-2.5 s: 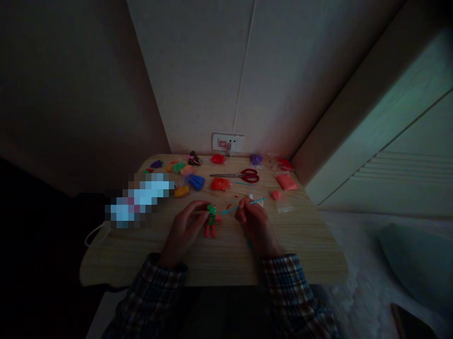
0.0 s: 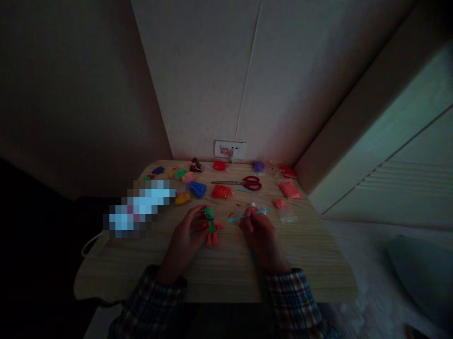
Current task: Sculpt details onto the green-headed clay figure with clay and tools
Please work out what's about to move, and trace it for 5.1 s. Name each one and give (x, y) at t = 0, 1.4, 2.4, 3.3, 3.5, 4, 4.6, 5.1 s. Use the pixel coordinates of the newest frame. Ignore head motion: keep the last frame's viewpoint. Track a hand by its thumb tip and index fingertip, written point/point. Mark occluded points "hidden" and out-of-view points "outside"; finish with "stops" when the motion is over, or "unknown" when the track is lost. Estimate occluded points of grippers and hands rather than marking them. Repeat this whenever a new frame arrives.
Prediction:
green-headed clay figure: (211, 226) (213, 224) (216, 218) (219, 219) (222, 219) (223, 217) (214, 224) (212, 226)
thin teal sculpting tool: (247, 216) (247, 215) (247, 215) (235, 210) (239, 209) (243, 211) (227, 215) (224, 217)
right hand: (251, 211)/(248, 217) (249, 211)/(245, 217) (246, 211)/(242, 215) (220, 230)/(222, 216) (224, 226)/(226, 213) (235, 219)/(236, 209) (227, 225)/(223, 218) (226, 225)/(219, 220)

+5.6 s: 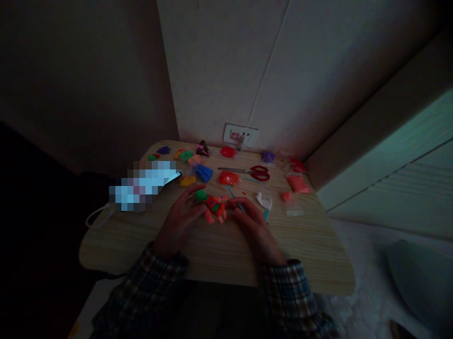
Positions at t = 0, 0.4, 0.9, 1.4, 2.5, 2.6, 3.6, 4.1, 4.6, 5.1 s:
green-headed clay figure: (213, 204) (208, 203) (210, 204) (215, 209) (217, 214) (215, 213) (199, 202) (198, 197) (191, 202) (195, 202)
thin teal sculpting tool: (239, 203) (256, 203) (249, 205) (241, 202) (243, 201) (244, 202) (224, 217) stops
red-handled scissors: (248, 171) (248, 171) (248, 171) (248, 171) (248, 171) (248, 171) (248, 172) (251, 169) (262, 167) (243, 194)
left hand: (208, 204)/(205, 186) (206, 204)/(205, 187) (214, 209)/(207, 192) (217, 214)/(212, 195) (223, 223)/(218, 198) (221, 219)/(216, 196) (205, 202)/(196, 187) (200, 199)/(190, 185) (192, 197)/(193, 186) (203, 205)/(196, 190)
right hand: (234, 209)/(230, 204) (246, 204)/(244, 193) (246, 206)/(239, 196) (232, 210)/(229, 206) (229, 211)/(231, 211) (233, 209)/(231, 209) (257, 173)/(254, 171) (260, 176)/(261, 172) (263, 185)/(264, 183) (253, 200)/(255, 194)

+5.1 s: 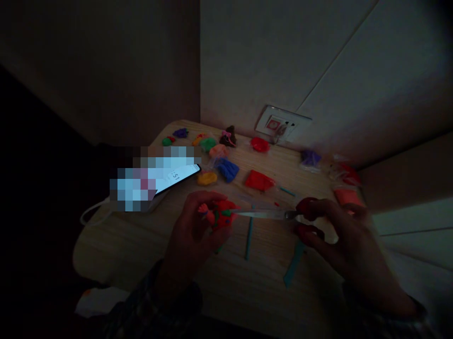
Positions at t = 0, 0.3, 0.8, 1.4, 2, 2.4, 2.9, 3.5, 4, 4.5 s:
red-handled scissors: (289, 215) (284, 215) (281, 217) (278, 219) (277, 220) (280, 222) (278, 226) stops
right hand: (300, 224)/(300, 213) (299, 224)/(300, 213) (295, 226)/(297, 216) (292, 229)/(294, 219) (292, 233)/(294, 222) (296, 234)/(296, 223) (297, 238)/(297, 226) stops

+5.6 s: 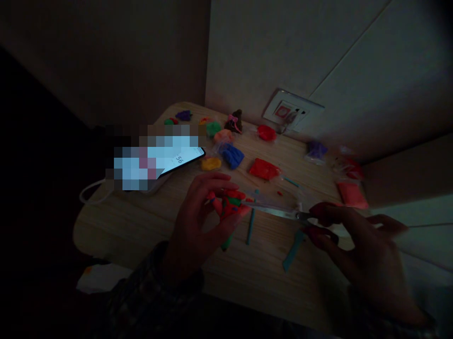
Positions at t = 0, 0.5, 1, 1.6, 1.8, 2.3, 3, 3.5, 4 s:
left hand: (241, 214)/(238, 192) (243, 221)/(243, 196) (244, 223)/(244, 197) (246, 220)/(243, 193) (247, 222)/(241, 189) (247, 223)/(241, 189) (247, 223)/(240, 186) (248, 223)/(240, 183) (247, 223)/(243, 186)
right hand: (312, 228)/(312, 217) (316, 232)/(314, 218) (318, 234)/(317, 220) (318, 236)/(318, 221) (317, 238)/(316, 221) (317, 235)/(315, 219) (313, 237)/(313, 222) (311, 240)/(310, 223) (310, 240)/(308, 223)

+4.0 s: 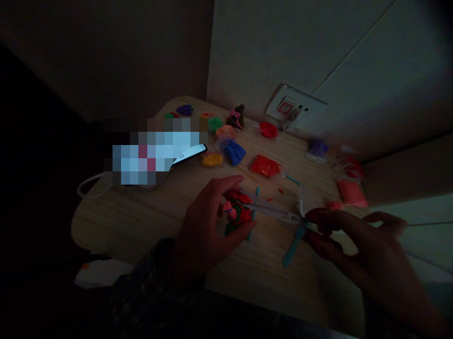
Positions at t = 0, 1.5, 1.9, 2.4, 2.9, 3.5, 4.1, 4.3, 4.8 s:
green-headed clay figure: (236, 212) (237, 208) (234, 201) (230, 198) (234, 207) (236, 212) (234, 219) stops
red-handled scissors: (294, 218) (301, 218) (304, 218) (303, 214) (299, 218) (301, 222) (300, 221) (299, 220) (296, 219)
left hand: (249, 219)/(246, 182) (249, 218)/(245, 183) (244, 211)/(241, 187) (232, 199)/(228, 172) (236, 208)/(235, 180) (237, 210)/(242, 188) (236, 213)/(246, 202) (236, 214)/(246, 201) (236, 213)/(244, 198)

